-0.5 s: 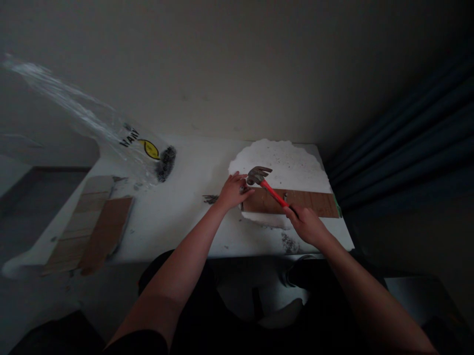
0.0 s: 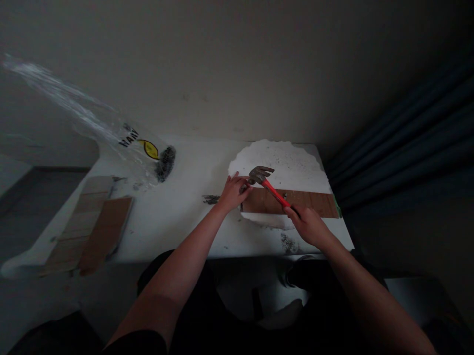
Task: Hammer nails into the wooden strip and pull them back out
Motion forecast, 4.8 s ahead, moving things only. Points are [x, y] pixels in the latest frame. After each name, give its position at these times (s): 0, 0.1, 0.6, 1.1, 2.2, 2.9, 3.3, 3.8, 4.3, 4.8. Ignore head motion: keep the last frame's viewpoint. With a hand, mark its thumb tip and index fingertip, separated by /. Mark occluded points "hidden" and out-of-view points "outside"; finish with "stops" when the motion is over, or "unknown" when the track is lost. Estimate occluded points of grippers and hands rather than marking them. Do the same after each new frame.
red-handled claw hammer: [276, 195] [277, 195] [276, 197] [273, 200] [275, 198] [274, 195] [281, 188] stops
left hand: [251, 189]/[250, 187] [251, 189]/[250, 188] [250, 188]/[250, 185] [252, 195]/[250, 185] [252, 195]/[249, 182] [212, 180]/[211, 174] [214, 200]/[213, 198] [216, 197]/[214, 195] [244, 178]/[244, 177] [251, 183]/[254, 179]
right hand: [286, 209]/[288, 218] [285, 209]/[288, 219] [284, 211]/[288, 220] [280, 210]/[284, 220] [281, 211]/[284, 220] [280, 206]/[283, 218] [286, 197]/[284, 211] [287, 198]/[285, 211] stops

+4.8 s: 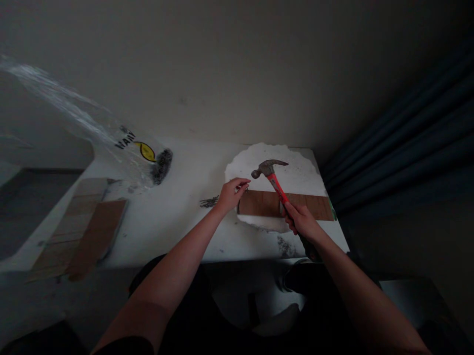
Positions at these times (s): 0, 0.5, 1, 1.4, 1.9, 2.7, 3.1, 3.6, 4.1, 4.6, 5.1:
right hand: [285, 202]/[284, 216] [285, 202]/[284, 215] [285, 203]/[284, 216] [286, 203]/[285, 217] [284, 209]/[286, 220] [293, 203]/[294, 203] [290, 203]/[290, 203] [290, 201]/[294, 204] [287, 203]/[290, 203] stops

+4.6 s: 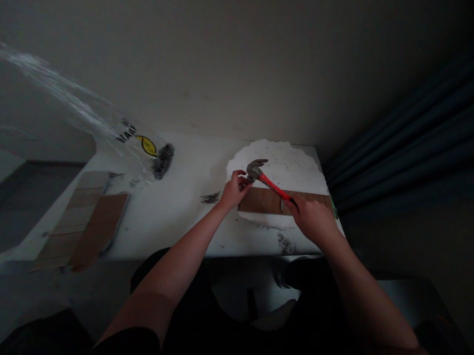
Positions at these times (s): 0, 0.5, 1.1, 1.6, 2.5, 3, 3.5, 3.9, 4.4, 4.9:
left hand: [251, 186]/[246, 175] [251, 186]/[246, 175] [251, 191]/[247, 180] [251, 194]/[249, 186] stops

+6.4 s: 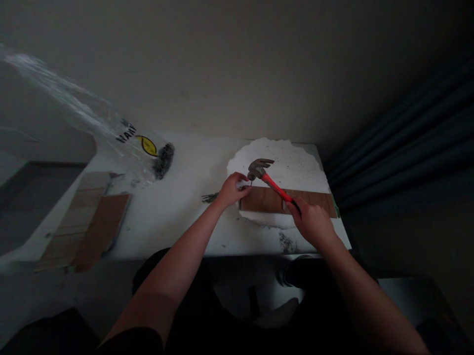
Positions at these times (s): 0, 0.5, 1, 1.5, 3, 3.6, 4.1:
red-handled claw hammer: [278, 190] [277, 190] [278, 189] [277, 191] [274, 198] [302, 179] [289, 185]
left hand: [249, 188]/[248, 181] [250, 191]/[250, 186] [249, 191]/[248, 182] [249, 192]/[248, 182] [248, 193]/[248, 180] [246, 185]/[248, 179] [211, 193]/[210, 193]
right hand: [288, 205]/[291, 204] [289, 205]/[291, 205] [289, 205]/[291, 203] [288, 206]/[290, 203] [283, 210]/[288, 211] [299, 197]/[303, 201] [286, 202]/[290, 207]

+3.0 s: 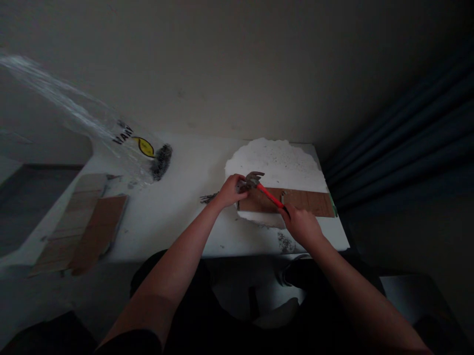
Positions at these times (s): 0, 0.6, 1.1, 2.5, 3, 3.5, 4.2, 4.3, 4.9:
red-handled claw hammer: [273, 198] [300, 179] [287, 185] [276, 193] stops
small metal nail: hidden hidden hidden [227, 174] [238, 176] [249, 182] [244, 181] [245, 182] [252, 182]
left hand: [246, 193]/[246, 181] [244, 185]/[246, 179] [209, 194]/[209, 194] [228, 175]/[228, 173] [238, 179]/[239, 172] [249, 185]/[250, 181] [244, 179]/[244, 173] [245, 180]/[245, 174] [252, 183]/[253, 181]
right hand: [281, 210]/[286, 211] [296, 197]/[300, 200] [284, 202]/[288, 207] [275, 209]/[280, 214] [275, 209]/[280, 214] stops

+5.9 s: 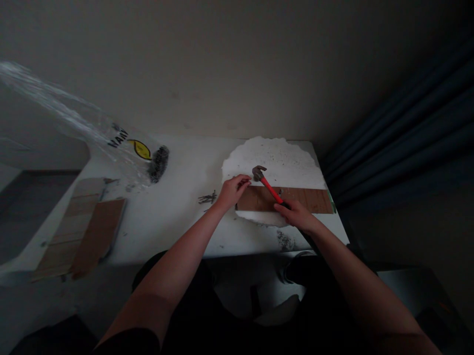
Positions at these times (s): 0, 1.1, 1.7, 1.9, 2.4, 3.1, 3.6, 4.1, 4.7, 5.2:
left hand: [250, 183]/[251, 180] [250, 184]/[249, 177] [250, 184]/[244, 177] stops
right hand: [274, 206]/[278, 213] [280, 202]/[283, 210] stops

